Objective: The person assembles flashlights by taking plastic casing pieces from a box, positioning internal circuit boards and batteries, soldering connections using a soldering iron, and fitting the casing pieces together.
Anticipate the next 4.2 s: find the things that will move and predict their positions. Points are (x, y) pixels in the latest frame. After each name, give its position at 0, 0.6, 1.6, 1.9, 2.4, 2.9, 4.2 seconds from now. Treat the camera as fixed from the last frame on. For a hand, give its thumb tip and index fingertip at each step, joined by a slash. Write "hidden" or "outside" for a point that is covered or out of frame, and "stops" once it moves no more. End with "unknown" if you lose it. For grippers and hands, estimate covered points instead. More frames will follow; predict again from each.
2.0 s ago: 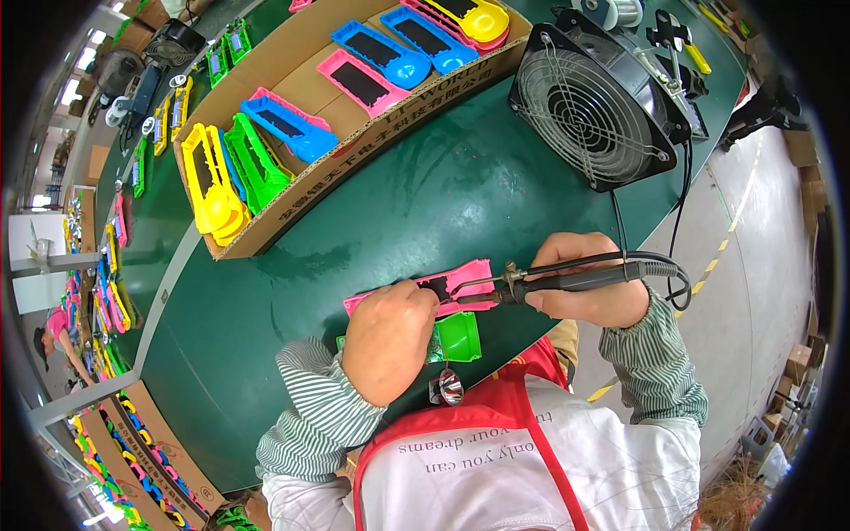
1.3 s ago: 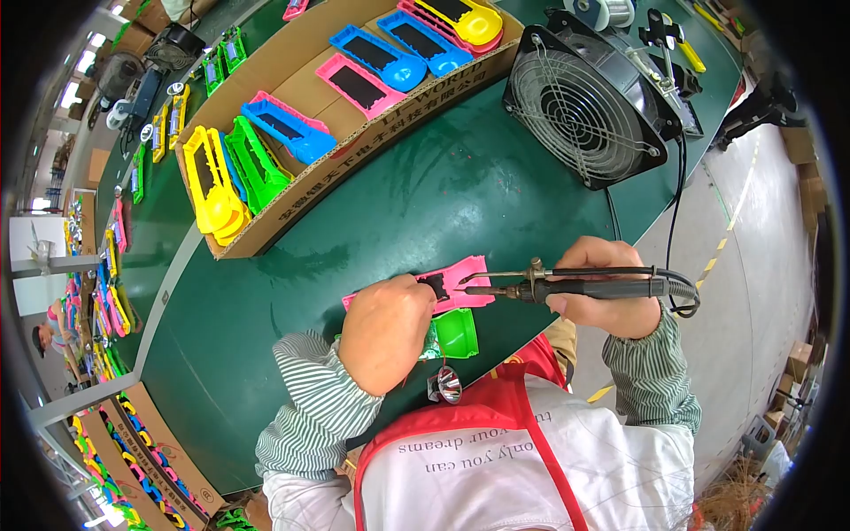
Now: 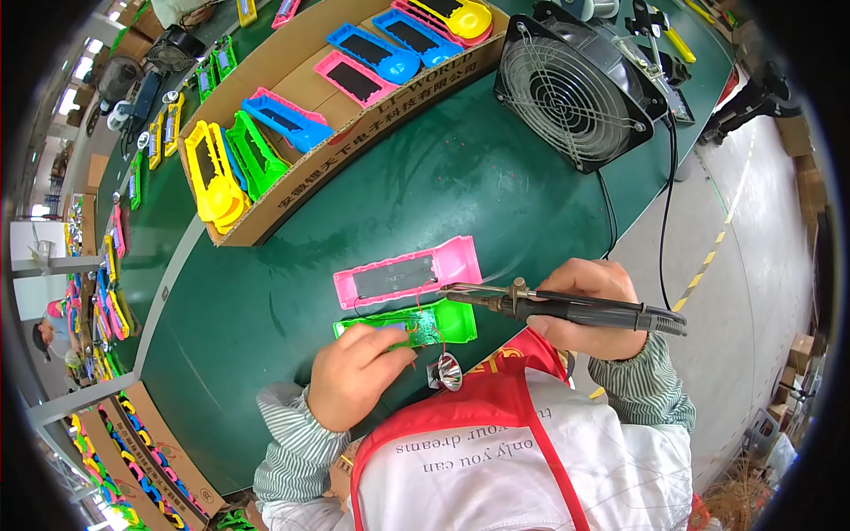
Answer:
soldering iron: (564, 307) (560, 333) (545, 338) (556, 333) (566, 325) (568, 323) (557, 332)
green casing with circuit board and battery: (409, 325) (416, 323) (418, 319) (419, 319) (416, 319) (415, 319) (425, 309)
left hand: (402, 364)/(409, 351) (423, 346)/(419, 337) (417, 344)/(414, 338) (418, 344)/(416, 336) (387, 364)/(394, 346) (393, 355)/(389, 340) (429, 335)/(425, 327)
right hand: (537, 320)/(550, 301) (537, 345)/(546, 325) (518, 351)/(528, 335) (533, 346)/(541, 329) (541, 338)/(551, 320) (542, 336)/(555, 318) (531, 341)/(538, 327)

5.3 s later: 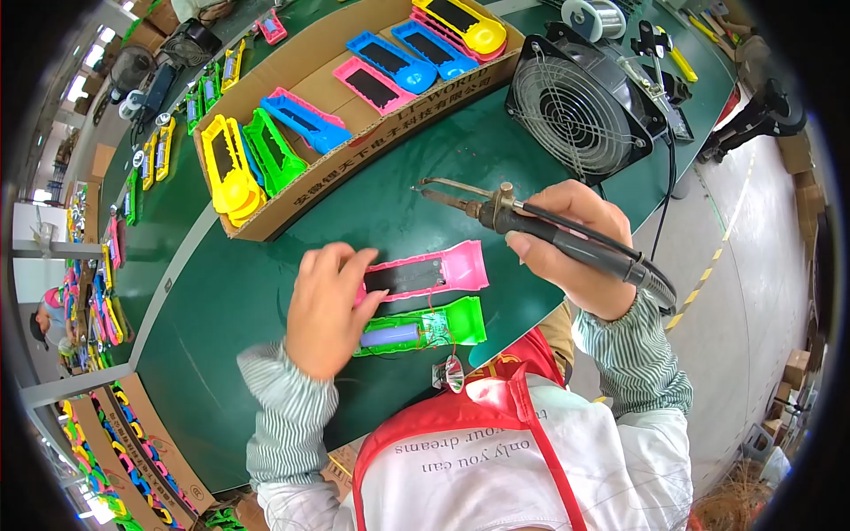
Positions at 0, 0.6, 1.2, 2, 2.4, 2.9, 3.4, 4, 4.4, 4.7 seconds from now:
soldering iron: (547, 232) (532, 213) (396, 72) (359, 80) (335, 58) (427, 248) (515, 261) (549, 267) (508, 266) (489, 266)
pink casing half with solar panel: (417, 273) (402, 315) (111, 256) (122, 283) stops
green casing with circuit board and battery: (414, 329) (428, 330) (121, 252) (131, 277) stops
yellow casing with circuit board and battery: (163, 149) (163, 149) (163, 149) (161, 154) (122, 200) (404, 318) (421, 312) (408, 321) stops
pink casing half with solar panel: (373, 86) (373, 86) (373, 86) (350, 68) (310, 59) (398, 247) (437, 264) (437, 276) (425, 280) (423, 282)
left hand: (381, 298)/(376, 270) (360, 358)/(366, 321) (127, 277)/(111, 272) (172, 171)/(161, 172) (139, 243)/(125, 225) (371, 345)/(378, 313) (426, 349)/(432, 335) (400, 290)/(399, 284) (377, 290)/(375, 291) (375, 290)/(371, 292)
right hand: (515, 243)/(531, 219) (501, 224)/(515, 200) (358, 86)/(362, 20) (372, 90)/(338, 68) (346, 77)/(309, 55) (446, 278)/(417, 267) (508, 296)/(482, 263) (525, 278)/(534, 258) (476, 282)/(483, 269) (461, 282)/(469, 269)

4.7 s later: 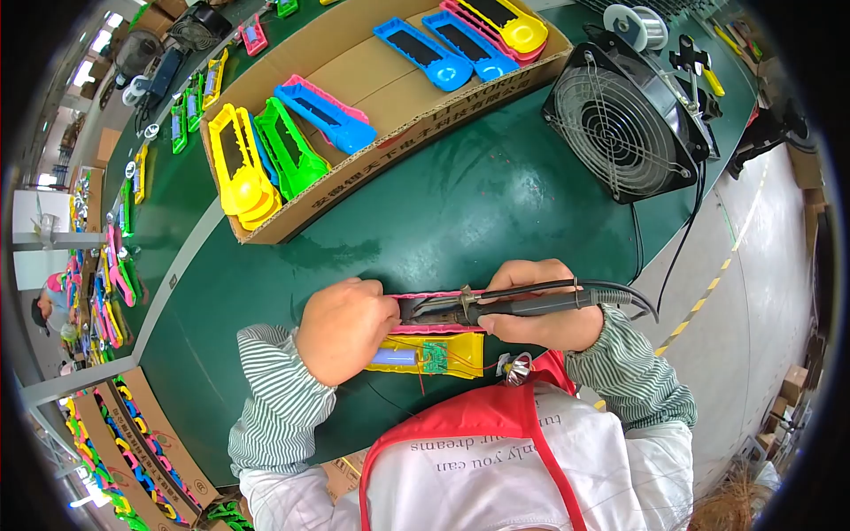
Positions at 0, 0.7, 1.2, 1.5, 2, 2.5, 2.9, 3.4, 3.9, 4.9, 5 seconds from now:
soldering iron: (518, 307) (503, 310) (510, 307) (528, 305) (578, 311) (596, 312) (608, 312) (594, 305) (589, 301) (622, 332) (620, 336)
yellow casing with circuit board and battery: (420, 354) (420, 354) (420, 354) (420, 354) (420, 354) (420, 354) (420, 354) (420, 354) (420, 354) (420, 354) (447, 350)
pink casing half with solar panel: (441, 311) (436, 311) (436, 313) (439, 312) (446, 309) (452, 309) (457, 307) (459, 307) (459, 307) (458, 299) (458, 299)
left hand: (390, 320)/(385, 321) (390, 323)/(380, 326) (391, 323)/(388, 319) (392, 322)/(389, 318) (400, 334)/(397, 324) (459, 362)/(459, 352) (475, 338)/(471, 329) (470, 319)/(467, 314) (469, 320)/(466, 316) (446, 348)/(451, 333) (434, 386)/(446, 370)
right hand: (487, 323)/(496, 307) (480, 326)/(486, 310) (485, 324)/(492, 308) (506, 321)/(516, 305) (550, 321)/(559, 306) (572, 322)/(581, 306) (588, 320)/(596, 305) (577, 319)/(583, 306) (569, 315)/(575, 302) (602, 343)/(609, 324) (600, 347)/(607, 328)

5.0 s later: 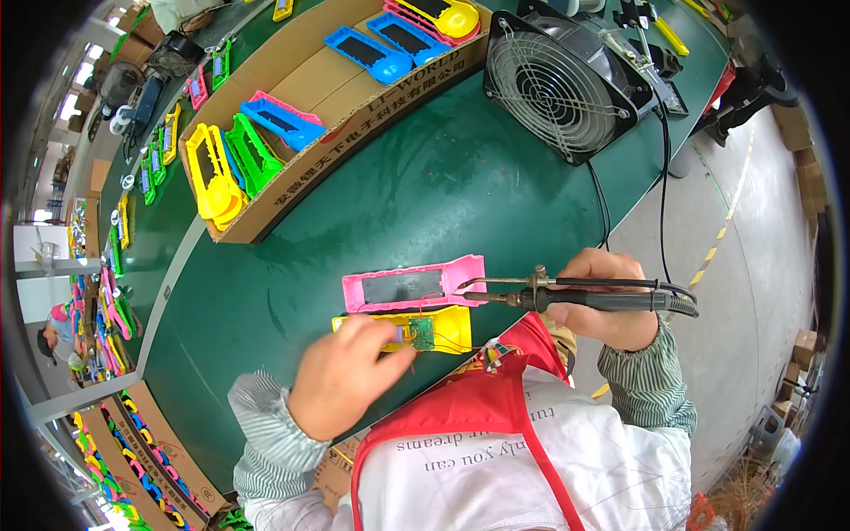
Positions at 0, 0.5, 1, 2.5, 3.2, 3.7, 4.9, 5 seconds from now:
soldering iron: (579, 299) (564, 324) (545, 342) (555, 333) (556, 334) (538, 336) (547, 330) (555, 320)
yellow casing with circuit board and battery: (409, 331) (410, 329) (410, 327) (407, 321) (407, 319) (410, 315) stops
left hand: (394, 364)/(403, 348) (413, 345)/(408, 337) (410, 346)/(407, 337) (382, 347)/(385, 332) (402, 347)/(396, 339) (412, 341)/(408, 334) stops
right hand: (556, 312)/(564, 292) (536, 334)/(549, 315) (518, 351)/(528, 333) (529, 342)/(540, 323) (530, 344)/(539, 326) (513, 349)/(519, 332) (523, 345)/(533, 322) (530, 335)/(540, 312)

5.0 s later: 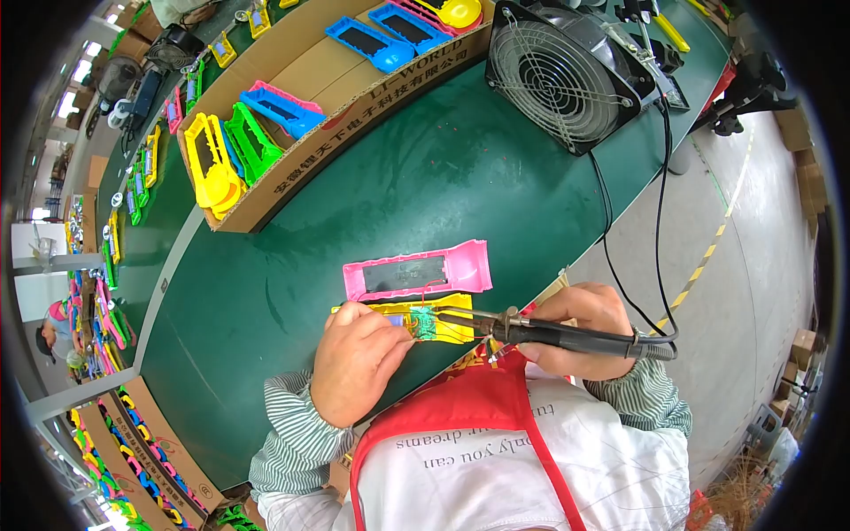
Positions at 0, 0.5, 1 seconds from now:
soldering iron: (555, 333) (583, 273) (588, 263)
pink casing half with solar panel: (416, 272) (418, 273) (401, 296)
left hand: (409, 344)/(406, 336) (385, 303)/(380, 282) (359, 331)/(369, 311)
right hand: (529, 347)/(540, 325) (557, 287)/(568, 268) (571, 272)/(580, 258)

